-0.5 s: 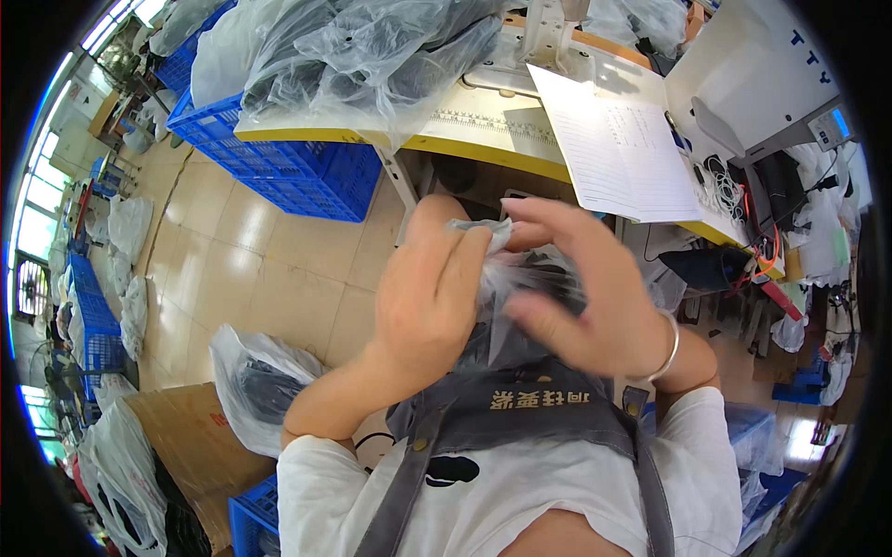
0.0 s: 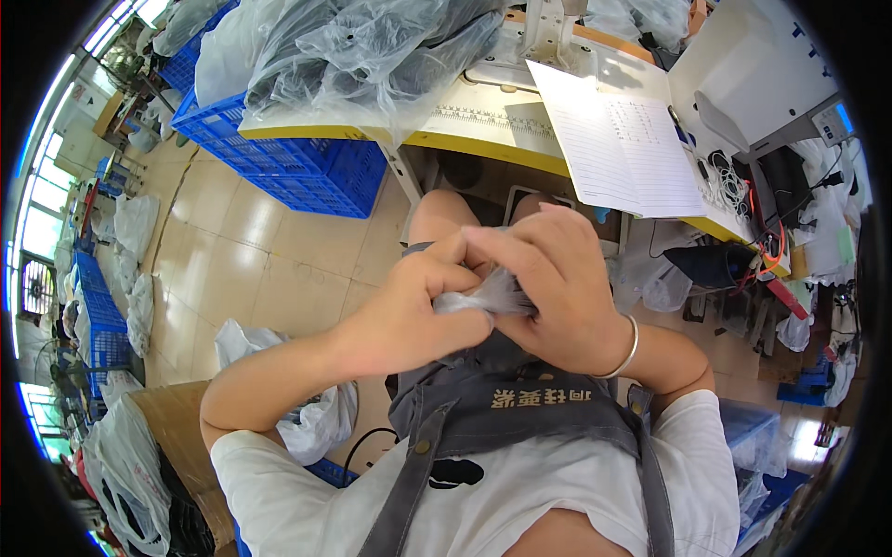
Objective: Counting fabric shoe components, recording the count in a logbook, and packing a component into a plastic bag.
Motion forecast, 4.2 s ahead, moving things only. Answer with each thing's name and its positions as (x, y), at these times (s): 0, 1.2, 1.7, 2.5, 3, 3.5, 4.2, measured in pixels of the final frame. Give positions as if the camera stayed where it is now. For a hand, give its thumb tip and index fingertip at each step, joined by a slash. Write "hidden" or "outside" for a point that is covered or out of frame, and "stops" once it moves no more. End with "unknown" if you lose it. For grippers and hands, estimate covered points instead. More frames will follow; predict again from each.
clear plastic bag of dark fabric pieces: (499, 309) (499, 304) (514, 311) (549, 337) (520, 351) (518, 355) (547, 339)
left hand: (483, 325)/(484, 306) (442, 289)/(457, 275) (437, 293)/(460, 279) (547, 321)/(545, 302) (540, 315)/(545, 279) (551, 313)/(562, 298) (527, 327)/(554, 295)
right hand: (501, 300)/(478, 238) (566, 337)/(582, 330) (601, 349)/(613, 331) (585, 291)/(591, 259) (554, 334)/(551, 307) (570, 362)/(571, 353) (558, 303)/(561, 290)

